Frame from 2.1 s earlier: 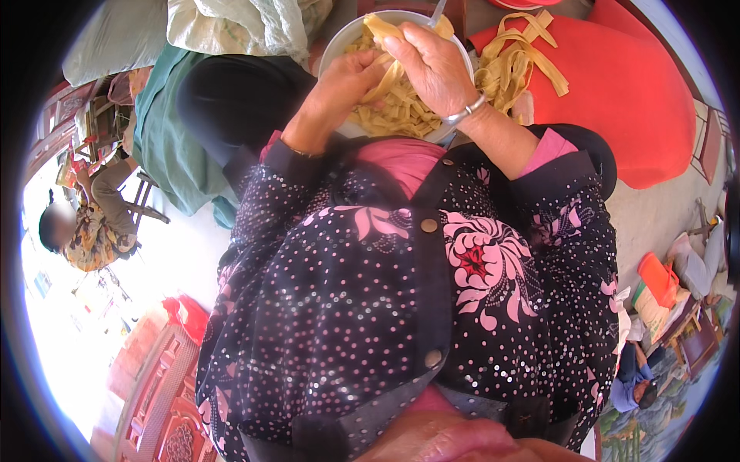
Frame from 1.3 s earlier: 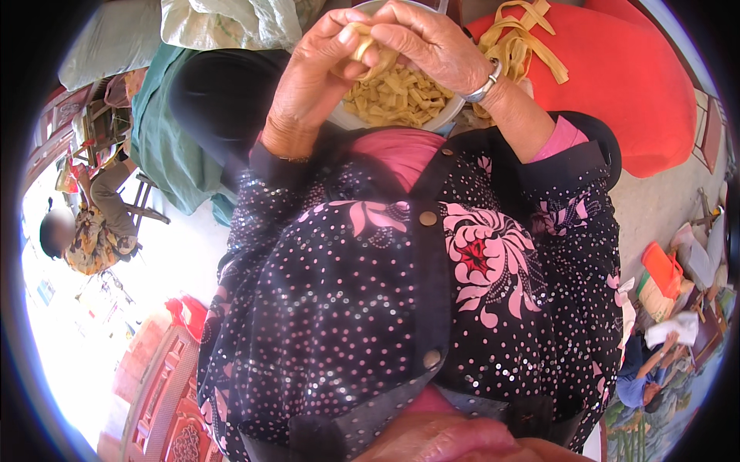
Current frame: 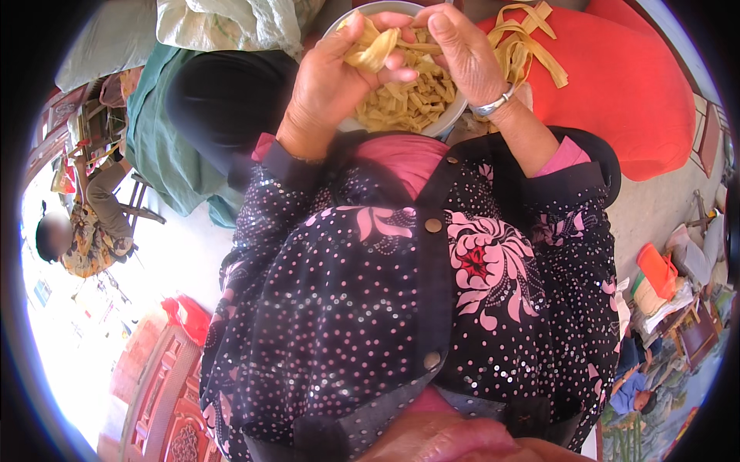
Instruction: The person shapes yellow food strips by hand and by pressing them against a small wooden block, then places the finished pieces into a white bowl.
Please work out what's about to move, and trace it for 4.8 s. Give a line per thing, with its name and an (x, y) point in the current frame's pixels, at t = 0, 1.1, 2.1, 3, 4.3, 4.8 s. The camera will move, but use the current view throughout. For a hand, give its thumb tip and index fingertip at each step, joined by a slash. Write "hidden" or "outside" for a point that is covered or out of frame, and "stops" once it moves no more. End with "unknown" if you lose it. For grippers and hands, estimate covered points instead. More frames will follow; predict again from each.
yellow tofu-skin strip: (375, 49) (364, 38) (381, 37) outside (402, 41) (381, 36)
left hand: (354, 13)/(409, 20) (342, 17)/(375, 26) (344, 16)/(358, 21) outside (375, 51)/(403, 58) (381, 55)/(373, 56)
right hand: (434, 18)/(424, 25) (407, 46)/(401, 49) (416, 44)/(427, 59) outside (407, 31)/(394, 28) (389, 41)/(383, 50)

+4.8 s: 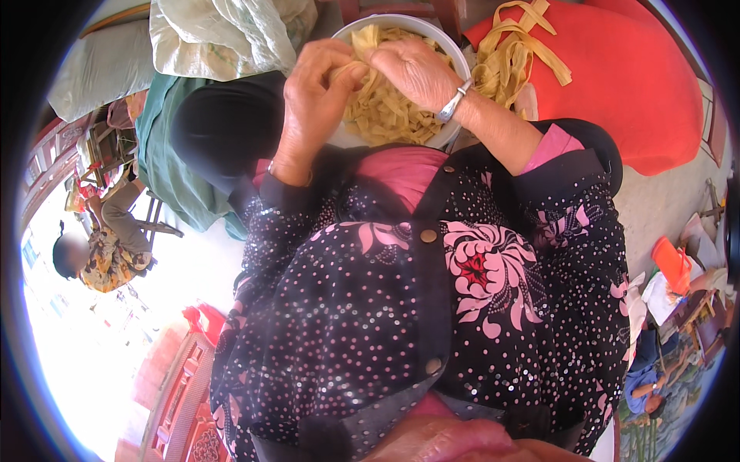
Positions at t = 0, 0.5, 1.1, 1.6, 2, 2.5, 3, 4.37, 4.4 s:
yellow tofu-skin strip: (364, 49) (359, 78) (345, 58) (348, 64) (355, 52) (364, 55) (345, 58) (388, 68) (390, 64)
left hand: (365, 70)/(359, 70) (353, 66)/(349, 67) (334, 53)/(351, 32) (326, 40)/(370, 29) (283, 34)/(330, 27) (334, 42)/(366, 46) (290, 53)/(299, 53) (389, 60)/(421, 62) (389, 57)/(422, 54)
right hand: (371, 54)/(370, 62) (356, 72)/(366, 65) (369, 46)/(361, 52) (370, 34)/(375, 33) (399, 62)/(405, 60) (398, 64)/(410, 55) (409, 68)/(425, 59) (409, 45)/(393, 33) (412, 39)/(394, 29)

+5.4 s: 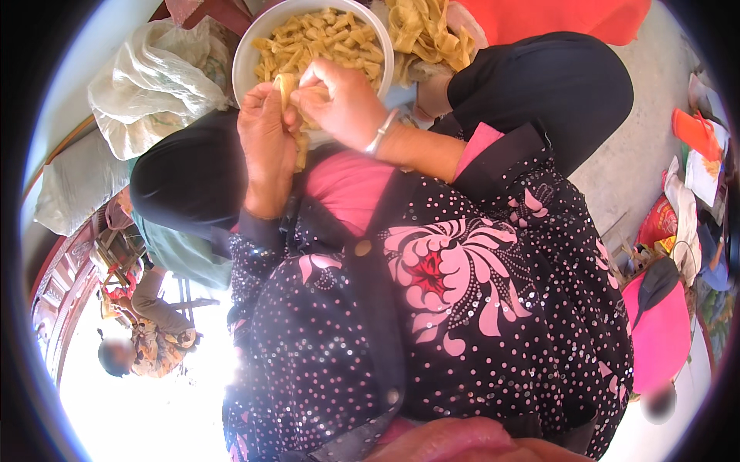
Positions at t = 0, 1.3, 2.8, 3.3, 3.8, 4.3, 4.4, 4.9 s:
yellow tofu-skin strip: (289, 98) (303, 109) (310, 78) (306, 71) (304, 62) (318, 60) (317, 60) (307, 65)
left hand: (277, 86)/(282, 81) (296, 91)/(299, 88) (302, 87)/(303, 76) (301, 88)/(304, 74) (296, 91)/(293, 60) (303, 89)/(298, 69) (303, 89)/(300, 70) (289, 86)/(299, 79)
right hand: (293, 98)/(309, 94) (304, 94)/(305, 85) (320, 57)/(318, 64) (312, 48)/(319, 63) (310, 38)/(318, 60) (295, 82)/(298, 88) (295, 84)/(299, 89) (306, 47)/(306, 45)

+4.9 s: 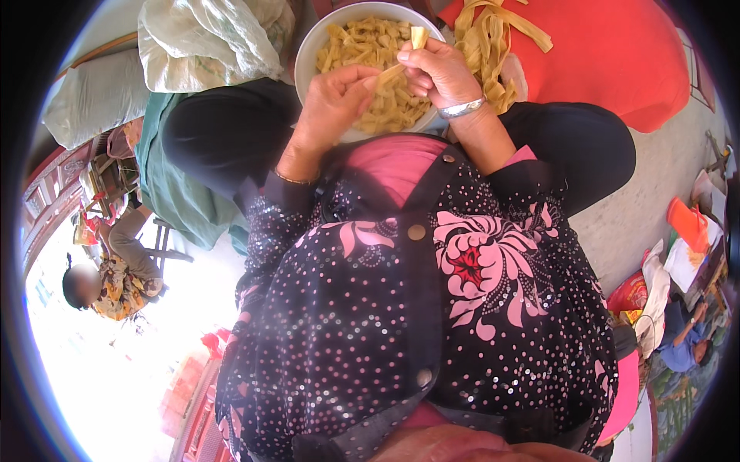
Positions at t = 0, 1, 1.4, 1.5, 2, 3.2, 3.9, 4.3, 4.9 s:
yellow tofu-skin strip: (395, 69) outside outside outside outside (320, 13) hidden hidden hidden
left hand: (374, 80)/(382, 78) outside outside outside outside outside (351, 84)/(370, 61) (344, 137)/(389, 79) (376, 129)/(407, 88)
right hand: (403, 54)/(401, 51) outside outside outside outside outside (550, 47)/(546, 50) (535, 47)/(528, 44) (512, 45)/(513, 45)

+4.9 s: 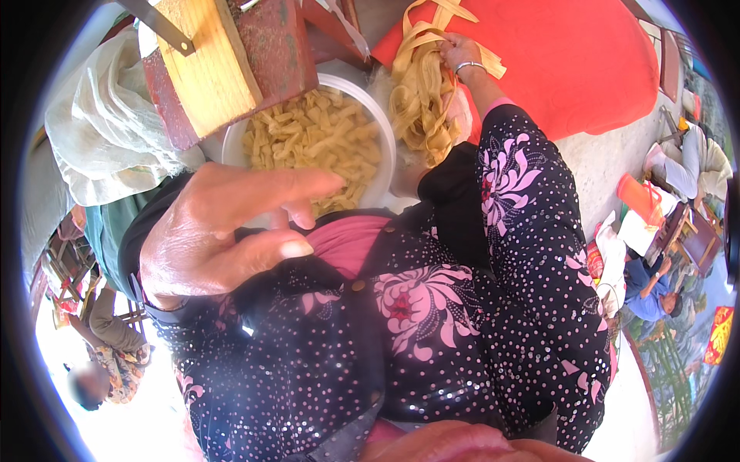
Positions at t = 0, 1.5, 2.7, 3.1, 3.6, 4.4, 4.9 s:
yellow tofu-skin strip: (439, 49) (453, 49) (275, 84) (306, 116) (317, 106) (316, 128) (278, 96)
left hand: (307, 256)/(327, 179) (370, 120)/(391, 126) (279, 116)/(280, 109) (299, 116)/(299, 110) (320, 117)/(321, 75) (279, 92)/(342, 100) (198, 98)/(248, 87)
right hand: (436, 42)/(437, 42) (504, 5)/(483, 16) (295, 88)/(298, 98) (304, 120)/(320, 112) (337, 96)/(337, 102) (355, 71)/(333, 78) (361, 79)/(370, 85)

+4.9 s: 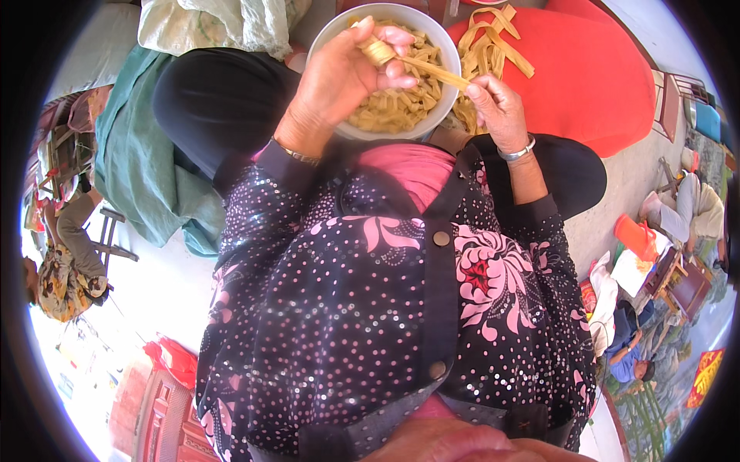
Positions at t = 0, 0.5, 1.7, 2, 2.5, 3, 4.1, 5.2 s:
yellow tofu-skin strip: (410, 64) (383, 68) (453, 7) (402, 105) (432, 84) (409, 69) (401, 107) (386, 84)
left hand: (361, 20)/(406, 40) (380, 49)/(390, 59) (367, 12)/(355, 25) (383, 100)/(393, 96) (411, 75)/(420, 75) (393, 86)/(416, 78) (415, 80)/(433, 85) (377, 61)/(381, 71)
right hand: (471, 85)/(468, 94) (414, 87)/(411, 93) (455, 28)/(449, 30) (339, 170)/(348, 158) (460, 64)/(437, 60) (422, 78)/(400, 85) (435, 89)/(422, 78) (413, 103)/(416, 115)

